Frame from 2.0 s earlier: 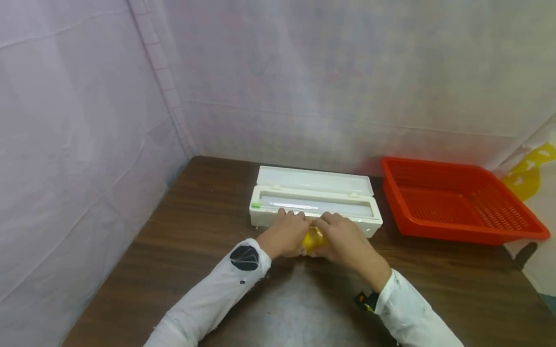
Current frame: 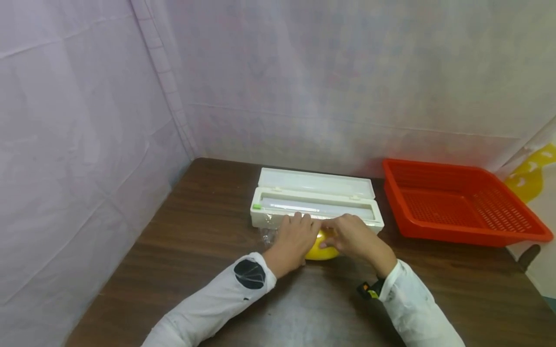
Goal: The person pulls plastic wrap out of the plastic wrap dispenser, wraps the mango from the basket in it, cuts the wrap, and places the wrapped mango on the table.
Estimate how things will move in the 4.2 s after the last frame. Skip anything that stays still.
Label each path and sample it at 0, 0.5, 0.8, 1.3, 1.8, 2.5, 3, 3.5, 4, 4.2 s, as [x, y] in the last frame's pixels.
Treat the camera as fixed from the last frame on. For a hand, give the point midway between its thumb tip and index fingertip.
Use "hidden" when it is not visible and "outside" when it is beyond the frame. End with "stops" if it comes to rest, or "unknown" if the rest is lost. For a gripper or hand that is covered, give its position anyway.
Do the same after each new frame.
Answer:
left hand: [306, 242] [308, 242] [308, 243] [306, 243] [302, 246] [305, 241] [305, 241] [303, 241] [293, 211] [276, 206]

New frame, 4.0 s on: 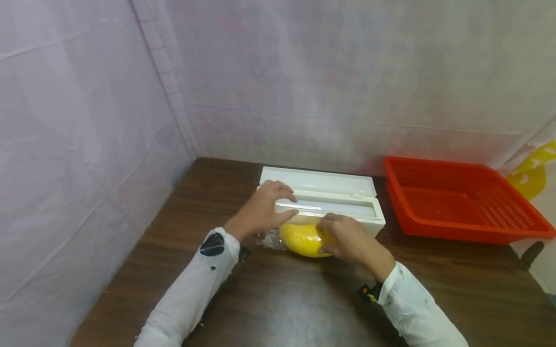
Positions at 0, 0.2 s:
left hand: [294, 210] [278, 205]

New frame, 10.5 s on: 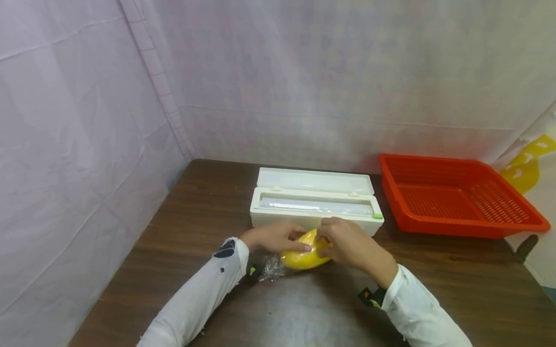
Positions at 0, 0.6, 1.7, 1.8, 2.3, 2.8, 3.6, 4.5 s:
yellow mango: [308, 252] [313, 243] [317, 228] [317, 228] [318, 222] [318, 220] [323, 220] [325, 220]
clear plastic wrap sheet: [308, 252] [313, 243] [317, 228] [317, 228] [318, 222] [318, 220] [323, 220] [325, 220]
left hand: [310, 247] [319, 244] [317, 227] [316, 226] [313, 223] [311, 223] [315, 221] [323, 206]
right hand: [315, 249] [302, 219] [319, 203] [321, 201] [329, 199] [325, 198] [337, 204] [336, 200]

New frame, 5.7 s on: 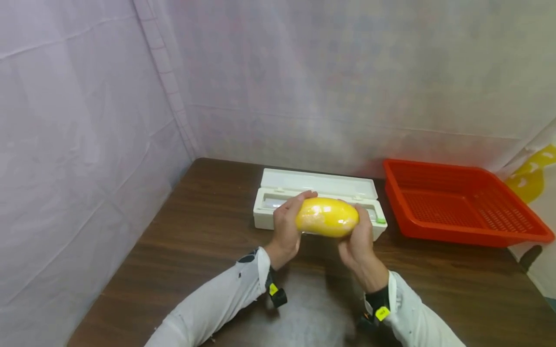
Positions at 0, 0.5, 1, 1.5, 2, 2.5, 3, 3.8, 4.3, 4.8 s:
yellow mango: [327, 217] [325, 218] [331, 215] [325, 213] [325, 218] [326, 218] [327, 217] [319, 218] [320, 226] [317, 239]
clear plastic wrap sheet: [327, 217] [325, 218] [331, 215] [325, 213] [325, 218] [326, 218] [327, 217] [319, 218] [320, 226] [317, 239]
left hand: [306, 194] [309, 197] [312, 199] [309, 198] [310, 204] [307, 205] [323, 212] [313, 219] [307, 225] [305, 238]
right hand: [346, 201] [344, 200] [351, 196] [344, 196] [340, 200] [338, 200] [339, 198] [325, 221] [330, 230] [325, 243]

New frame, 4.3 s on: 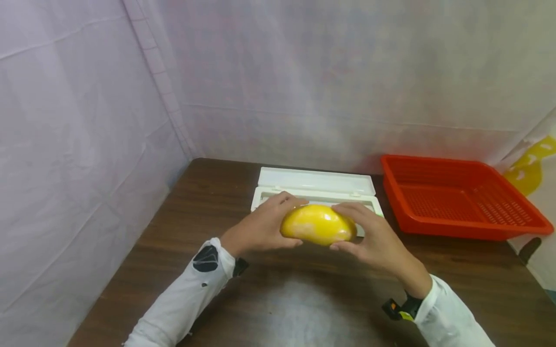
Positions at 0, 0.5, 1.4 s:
yellow mango: [318, 225] [316, 237] [312, 250]
clear plastic wrap sheet: [318, 225] [316, 237] [312, 250]
left hand: [305, 223] [303, 236] [298, 249]
right hand: [328, 228] [324, 241] [317, 250]

